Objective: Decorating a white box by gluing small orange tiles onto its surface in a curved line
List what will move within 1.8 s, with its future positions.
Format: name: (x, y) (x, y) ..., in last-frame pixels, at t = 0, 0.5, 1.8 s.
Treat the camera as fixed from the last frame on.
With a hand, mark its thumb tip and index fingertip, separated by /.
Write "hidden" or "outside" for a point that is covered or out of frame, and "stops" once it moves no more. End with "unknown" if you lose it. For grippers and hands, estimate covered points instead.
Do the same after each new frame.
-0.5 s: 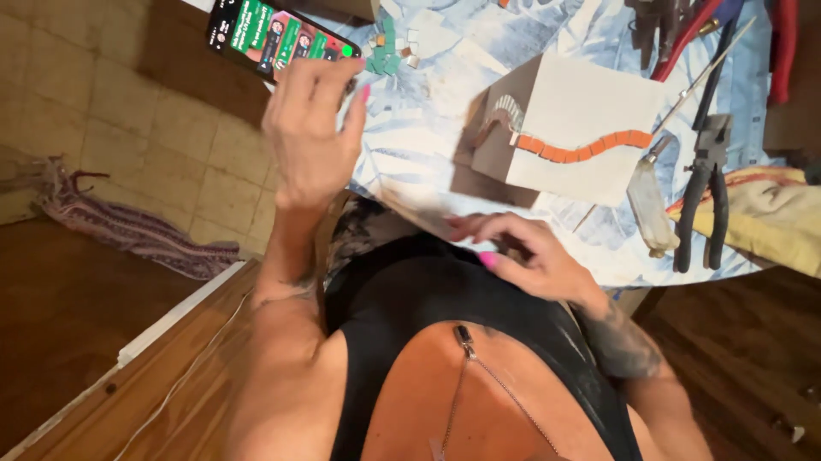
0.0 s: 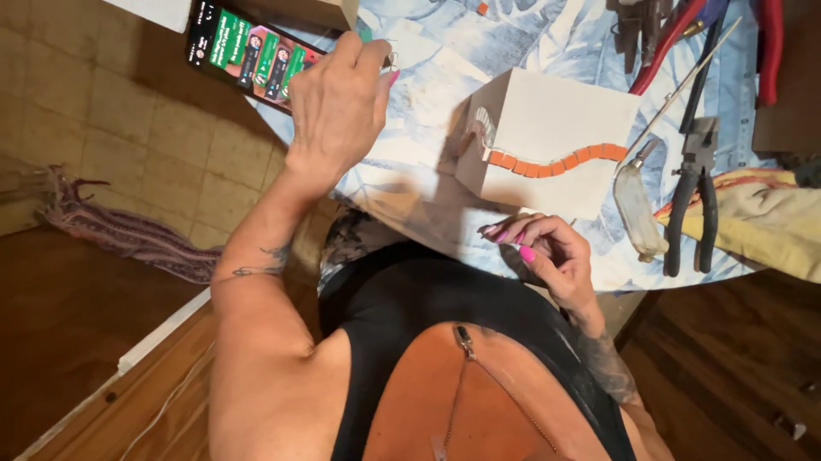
left hand: (388, 77)/(383, 55) (366, 66)/(377, 64) (434, 146)/(454, 62)
right hand: (524, 250)/(522, 247) (527, 242)/(524, 239) (563, 234)/(616, 183)

